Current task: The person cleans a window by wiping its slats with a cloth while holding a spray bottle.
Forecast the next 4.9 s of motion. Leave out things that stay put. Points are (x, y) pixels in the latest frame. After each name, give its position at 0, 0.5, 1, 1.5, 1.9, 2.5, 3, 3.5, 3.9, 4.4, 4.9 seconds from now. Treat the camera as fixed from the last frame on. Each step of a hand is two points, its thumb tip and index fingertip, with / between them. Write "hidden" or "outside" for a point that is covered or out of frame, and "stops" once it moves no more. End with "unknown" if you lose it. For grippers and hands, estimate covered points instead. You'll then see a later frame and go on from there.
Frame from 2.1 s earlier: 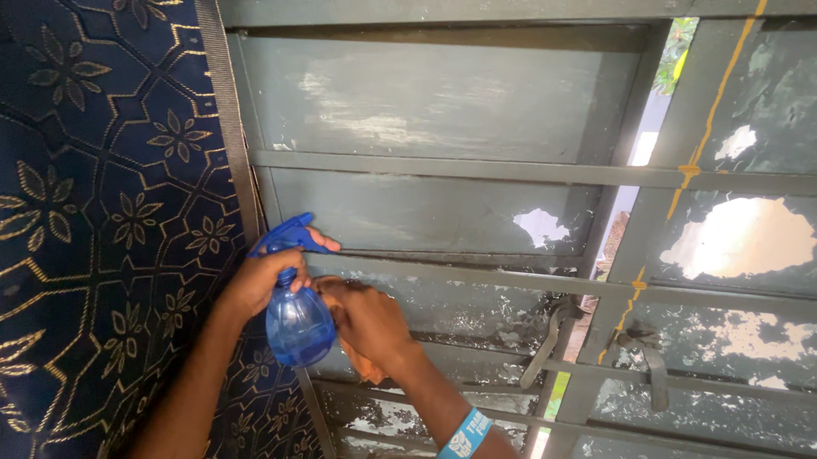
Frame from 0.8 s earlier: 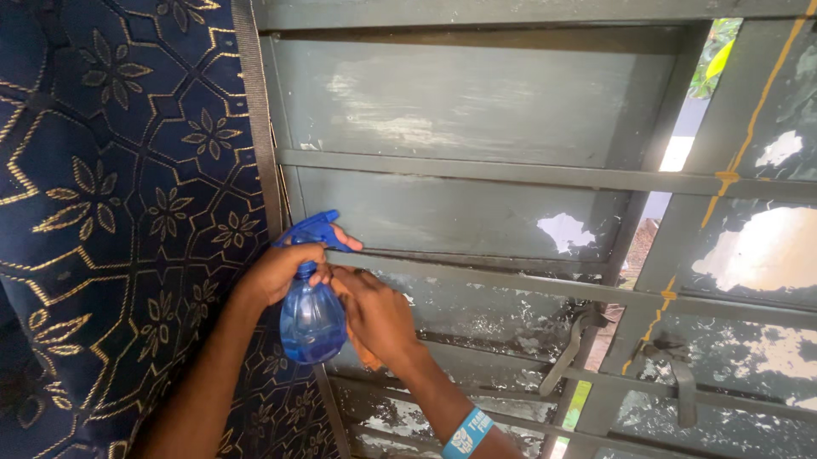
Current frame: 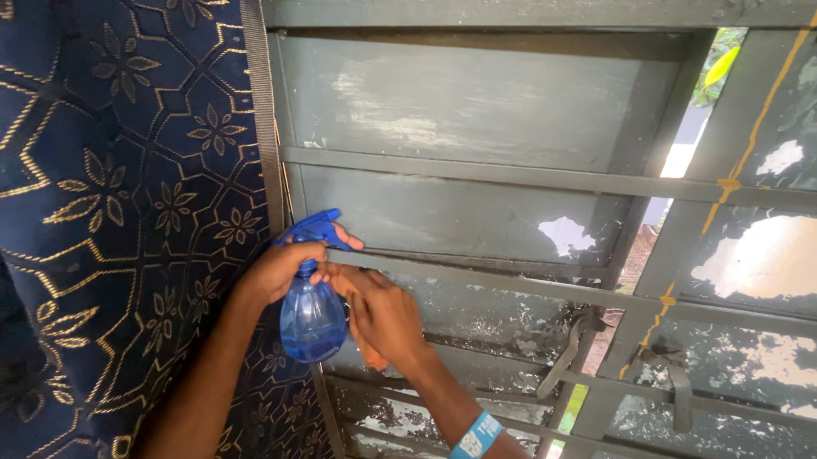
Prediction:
blue spray bottle: (310, 301) (311, 301) (314, 300) (314, 300) (314, 300) (315, 300) (321, 303) (366, 419) (382, 419) (411, 407) (419, 421)
orange cloth: (366, 339) (369, 347) (373, 338) (366, 326) (371, 316) (421, 343) (456, 345) (469, 350) (474, 354) (480, 361) (492, 356)
left hand: (322, 259)/(352, 248) (321, 257)/(347, 247) (323, 258)/(347, 223) (322, 258)/(345, 237) (323, 258)/(345, 239) (324, 259)/(343, 241) (327, 262)/(347, 239) (387, 370)/(405, 340) (406, 376)/(425, 359) (422, 360)/(435, 345) (431, 370)/(443, 354)
right hand: (359, 295)/(340, 270) (358, 315)/(336, 289) (362, 307)/(348, 297) (360, 296)/(342, 273) (374, 303)/(360, 284) (423, 325)/(409, 308) (462, 329)/(454, 306) (477, 330)/(469, 306) (485, 340)/(475, 313) (487, 343)/(480, 315) (509, 340)/(512, 304)

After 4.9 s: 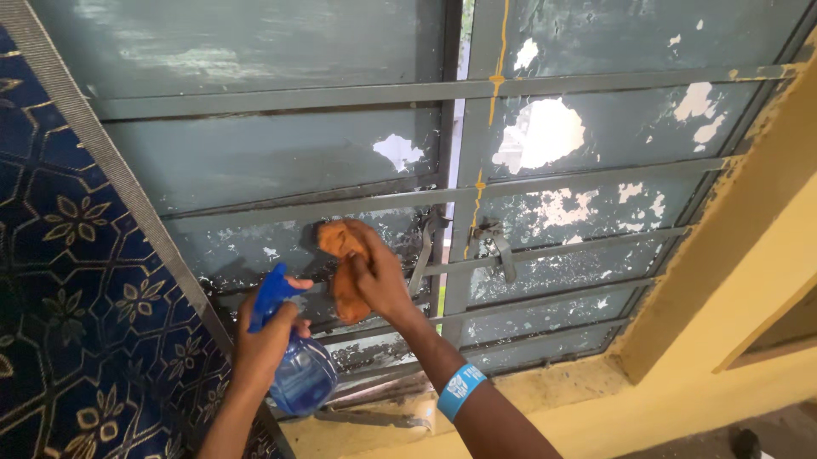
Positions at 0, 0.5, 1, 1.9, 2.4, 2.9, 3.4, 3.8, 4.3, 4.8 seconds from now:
blue spray bottle: (295, 353) (343, 324) (403, 317) (399, 350) (387, 353) (381, 348) (376, 349) (428, 362) (485, 375) (594, 443)
orange cloth: (345, 270) (378, 305) (411, 298) (392, 263) (391, 271) (401, 275) (392, 267) (417, 267) (523, 319) (598, 337)
left hand: (293, 306)/(300, 287) (334, 271)/(335, 254) (415, 260)/(398, 234) (389, 305)/(379, 276) (380, 312)/(375, 275) (378, 305)/(376, 270) (375, 302)/(372, 273) (429, 307)/(430, 274) (477, 324)/(468, 279) (574, 390)/(555, 348)
right hand: (356, 252)/(349, 219) (383, 285)/(372, 276) (419, 289)/(397, 266) (400, 263)/(396, 239) (389, 269)/(382, 248) (396, 272)/(391, 249) (403, 270)/(394, 246) (413, 276)/(404, 243) (535, 293)/(519, 274) (618, 334)/(601, 298)

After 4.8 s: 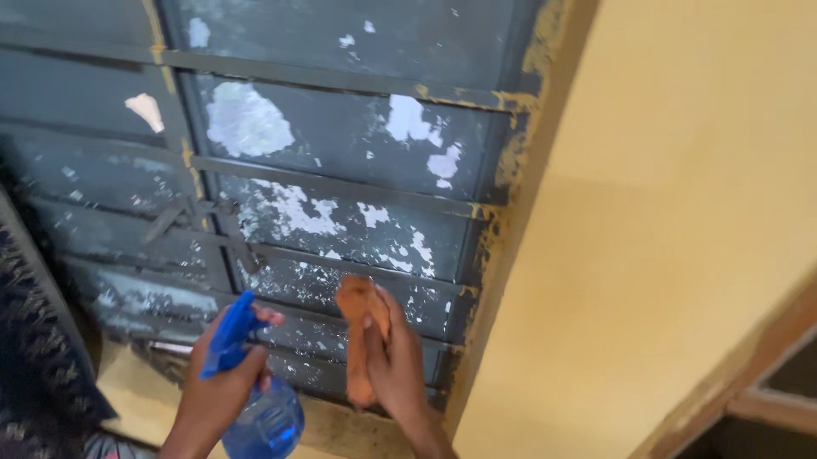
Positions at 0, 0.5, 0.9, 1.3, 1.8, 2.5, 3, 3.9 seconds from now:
blue spray bottle: (259, 395) (354, 430) (361, 430) outside outside (427, 362) (438, 277) (406, 252)
orange cloth: (361, 334) (435, 333) (438, 319) (441, 306) (471, 393) (509, 366) (536, 289) (549, 208)
left hand: (263, 349)/(262, 313) (359, 374)/(356, 339) (366, 380)/(366, 343) (387, 410)/(384, 373) (408, 425)/(406, 394) (439, 285)/(441, 278) (460, 203)/(458, 204) (422, 176)/(420, 179)
right hand: (375, 334)/(386, 304) (441, 320)/(436, 303) (440, 306)/(434, 294) (445, 290)/(440, 278) (479, 367)/(462, 355) (513, 332)/(497, 321) (549, 259)/(529, 247) (564, 201)/(561, 187)

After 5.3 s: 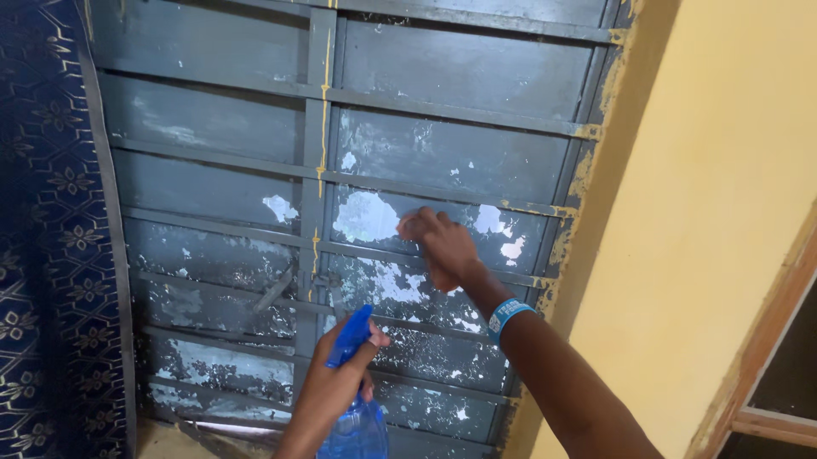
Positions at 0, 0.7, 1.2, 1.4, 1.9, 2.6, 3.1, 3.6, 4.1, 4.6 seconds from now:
blue spray bottle: (354, 405) (349, 416) (381, 426) outside outside outside outside outside hidden hidden
orange cloth: (431, 252) (455, 269) (496, 431) outside outside outside outside outside outside outside
left hand: (375, 335)/(376, 335) (372, 340)/(373, 340) (396, 369)/(393, 366) (379, 452)/(370, 447) outside outside outside outside outside unknown
right hand: (441, 257)/(413, 236) (460, 262)/(444, 243) (507, 421)/(499, 403) outside/(512, 449) outside outside outside outside outside outside

